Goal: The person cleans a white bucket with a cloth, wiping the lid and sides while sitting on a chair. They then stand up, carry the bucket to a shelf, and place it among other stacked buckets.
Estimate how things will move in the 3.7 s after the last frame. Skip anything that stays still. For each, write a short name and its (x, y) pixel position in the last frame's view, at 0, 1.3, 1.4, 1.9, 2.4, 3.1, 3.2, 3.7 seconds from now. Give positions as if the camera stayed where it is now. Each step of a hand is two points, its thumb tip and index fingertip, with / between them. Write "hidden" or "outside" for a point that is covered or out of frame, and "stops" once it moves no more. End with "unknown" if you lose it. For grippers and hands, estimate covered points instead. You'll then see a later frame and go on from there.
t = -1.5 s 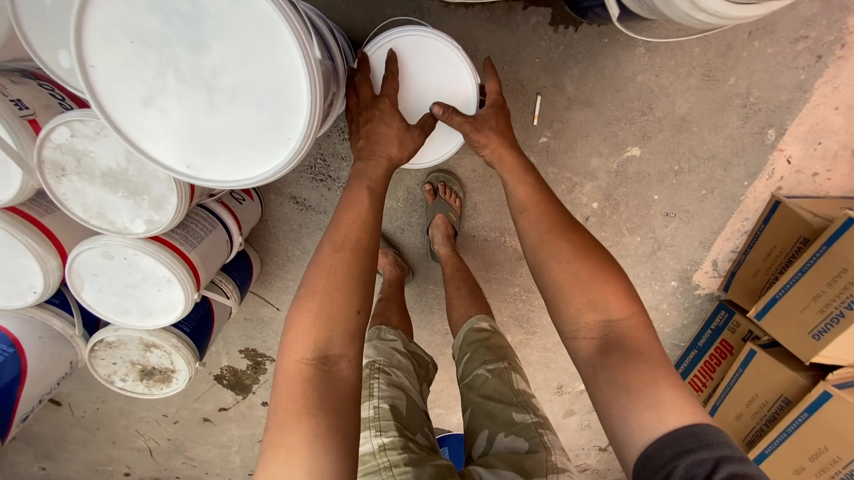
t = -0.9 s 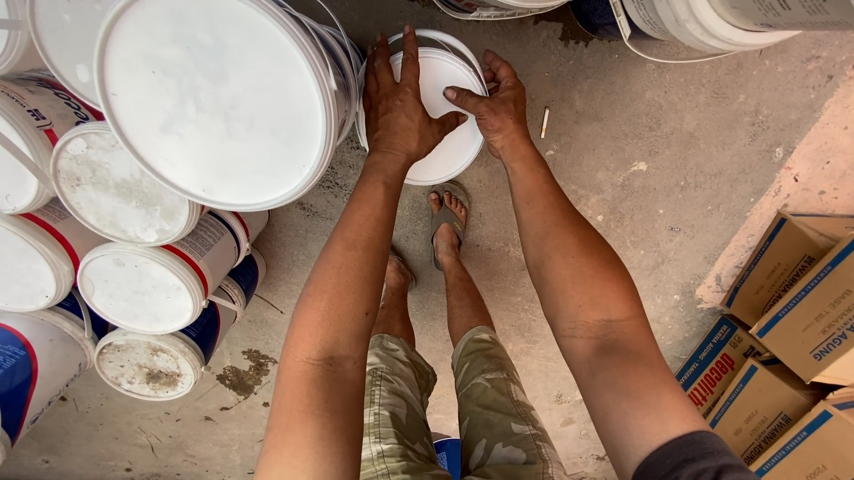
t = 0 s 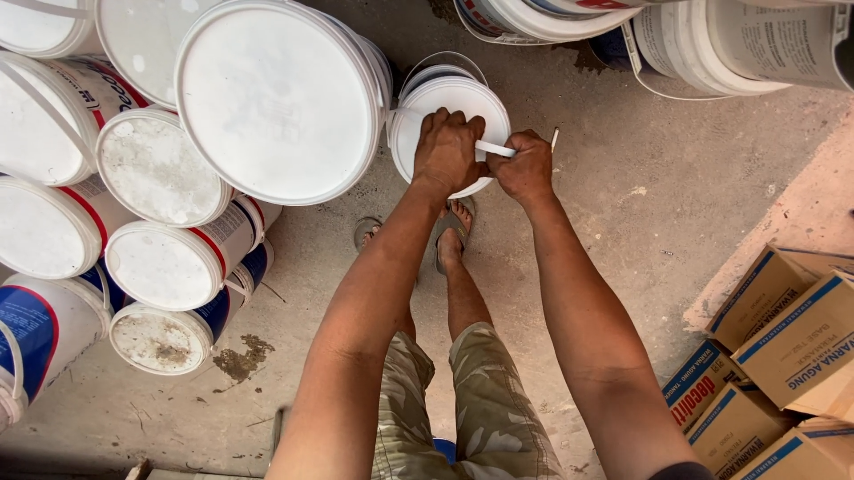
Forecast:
small white paint bucket: (451, 133) (451, 188) (434, 225) outside outside outside outside outside
left hand: (487, 167)/(475, 143) (455, 263)/(454, 241) (446, 290)/(443, 268) outside outside outside outside outside
right hand: (488, 156)/(502, 164) (472, 249)/(473, 243) (458, 276)/(459, 270) outside outside outside outside outside

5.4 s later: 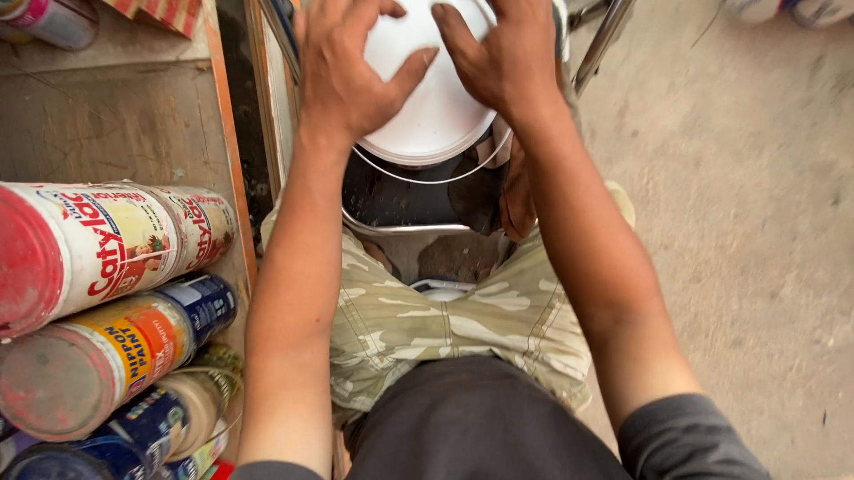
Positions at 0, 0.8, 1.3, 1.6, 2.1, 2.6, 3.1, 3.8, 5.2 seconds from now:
small white paint bucket: (427, 83) (416, 124) (399, 111) (399, 81) (396, 81) (400, 77) (391, 78) (409, 87) (400, 111)
brown cloth: (500, 193) (541, 112) (457, 122) (380, 159) (420, 184) (492, 111) (481, 43) (623, 71) (522, 130)
left hand: (435, 49)/(395, 24) (477, 182)/(461, 173) (335, 96)/(328, 84) (324, 92)/(320, 77) (360, 103)/(359, 93) (442, 45)/(445, 52) (341, 116)/(342, 120) (497, 128)/(497, 114) (481, 77)/(477, 72)

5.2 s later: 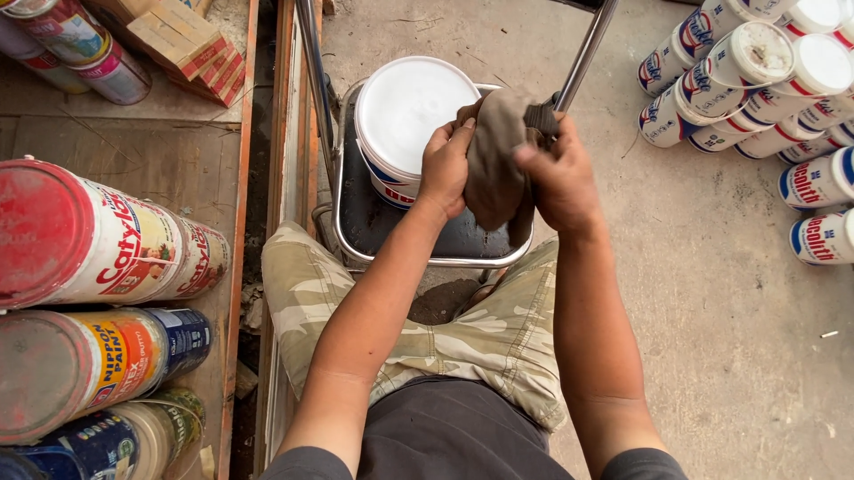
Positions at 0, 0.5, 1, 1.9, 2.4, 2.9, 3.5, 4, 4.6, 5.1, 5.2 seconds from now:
brown cloth: (499, 157) (500, 169) (513, 156) (383, 144) (393, 105) (393, 108) (462, 95) (443, 137) (387, 129) (386, 118) (397, 94)
left hand: (470, 120)/(466, 122) (507, 165)/(496, 111) (501, 139)/(480, 148) (353, 128)/(351, 117) (353, 129)/(352, 116) (350, 130)/(352, 114) (350, 129)/(352, 111) (346, 129)/(351, 113) (349, 133)/(349, 116) stops
right hand: (525, 142)/(529, 114) (505, 216)/(527, 132) (510, 151)/(533, 119) (380, 129)/(395, 116) (373, 77)/(377, 72) (371, 77)/(374, 69) (460, 86)/(458, 79) (444, 153)/(431, 138) (373, 115)/(380, 109) (374, 105)/(376, 96) (384, 72)/(393, 72)

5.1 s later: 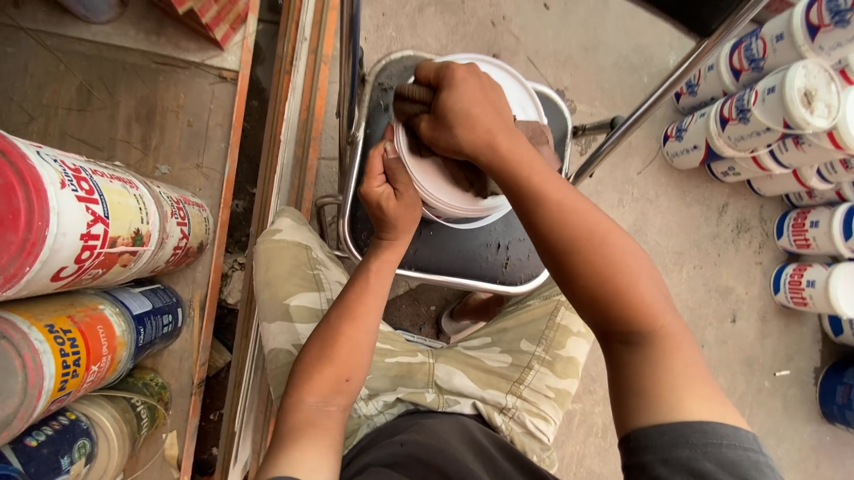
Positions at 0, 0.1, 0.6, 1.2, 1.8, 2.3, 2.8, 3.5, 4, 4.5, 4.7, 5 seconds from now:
small white paint bucket: (470, 137) (467, 134) (481, 135) (476, 136) (497, 159) (497, 152) (491, 133) (483, 126) (488, 130) stops
brown cloth: (440, 133) (456, 101) (489, 185) (472, 156) (603, 208) (564, 224) (550, 167) (541, 131) (520, 245) (599, 157) (573, 204) (554, 196)
left hand: (389, 147)/(392, 125) (392, 145)/(396, 125) (396, 136)/(407, 124) (396, 146)/(399, 128) (442, 196)/(424, 160) (459, 104)/(452, 76) (461, 97)/(430, 45) (463, 96)/(436, 49) (453, 95)/(427, 51) (451, 96)/(427, 54) stops
right hand: (428, 115)/(433, 103) (446, 71)/(458, 73) (493, 192)/(492, 177) (433, 144)/(448, 141) (616, 185)/(633, 178) (599, 193)/(603, 209) (532, 183)/(547, 156) (525, 104)/(537, 104) (522, 220)/(534, 220) (588, 193)/(593, 200) (619, 184)/(607, 199) (565, 202)/(573, 188)

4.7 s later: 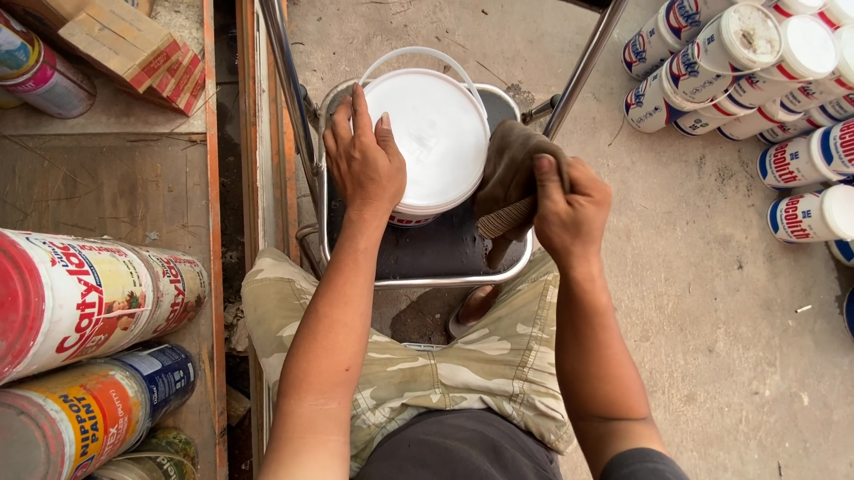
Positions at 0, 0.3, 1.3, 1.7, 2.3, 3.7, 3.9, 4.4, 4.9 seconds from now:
small white paint bucket: (419, 144) (422, 140) (420, 136) (425, 132) (420, 125) (440, 153) (436, 144) (429, 139) (420, 157)
brown cloth: (510, 184) (489, 180) (460, 191) (433, 203) (450, 175) (521, 143) (500, 130) (480, 65) (399, 58)
left hand: (383, 114)/(354, 84) (386, 113)/(359, 84) (387, 116)/(361, 87) (387, 119)/(363, 87) (389, 117)/(363, 84) (398, 106)/(391, 87) (398, 108)/(392, 90) (381, 108)/(390, 94) (300, 120)/(302, 72)
right hand: (543, 156)/(540, 172) (500, 183)/(504, 169) (472, 131)/(474, 129) (458, 162)/(474, 184) (466, 121)/(475, 136) (523, 131)/(520, 117) (496, 127)/(492, 130) (479, 78)/(499, 80) (314, 139)/(309, 140)

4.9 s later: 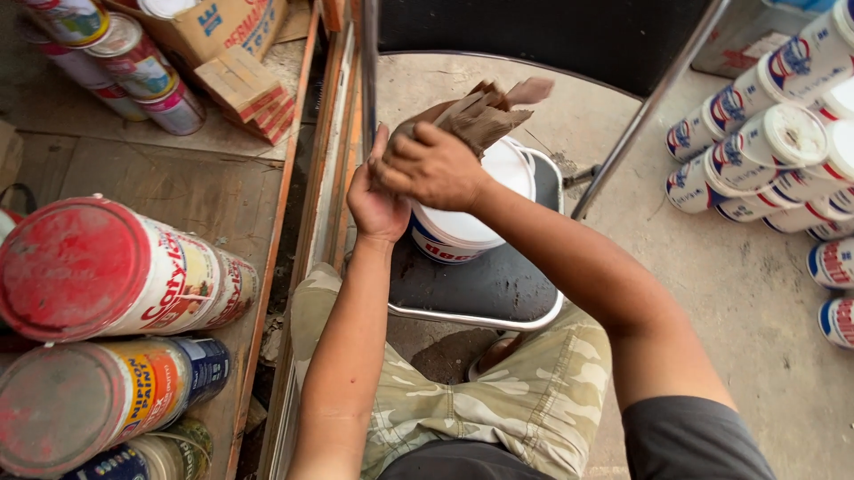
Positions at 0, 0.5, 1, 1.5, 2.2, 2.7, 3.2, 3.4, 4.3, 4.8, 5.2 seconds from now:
small white paint bucket: (470, 197) (464, 197) (468, 192) (479, 184) (479, 186) (483, 186) (479, 188) (476, 189) (486, 179) stops
brown cloth: (467, 117) (435, 129) (449, 131) (515, 158) (522, 204) (526, 219) (530, 204) (512, 215) (513, 225) (541, 206) (488, 251)
left hand: (379, 155)/(386, 119) (362, 185)/(374, 150) (413, 192)/(387, 155) (445, 139)/(442, 148) (445, 137)/(440, 141) (450, 139)/(440, 145) (451, 145)/(441, 151) stops
right hand: (389, 170)/(384, 171) (400, 202)/(397, 196) (432, 148)/(417, 131) (542, 159)/(560, 153) (549, 209)/(555, 187) (525, 219)/(537, 206) (539, 171)/(538, 169) (506, 229)/(507, 225) (443, 247)/(442, 230) (537, 173)/(519, 178) (475, 245)/(478, 242)

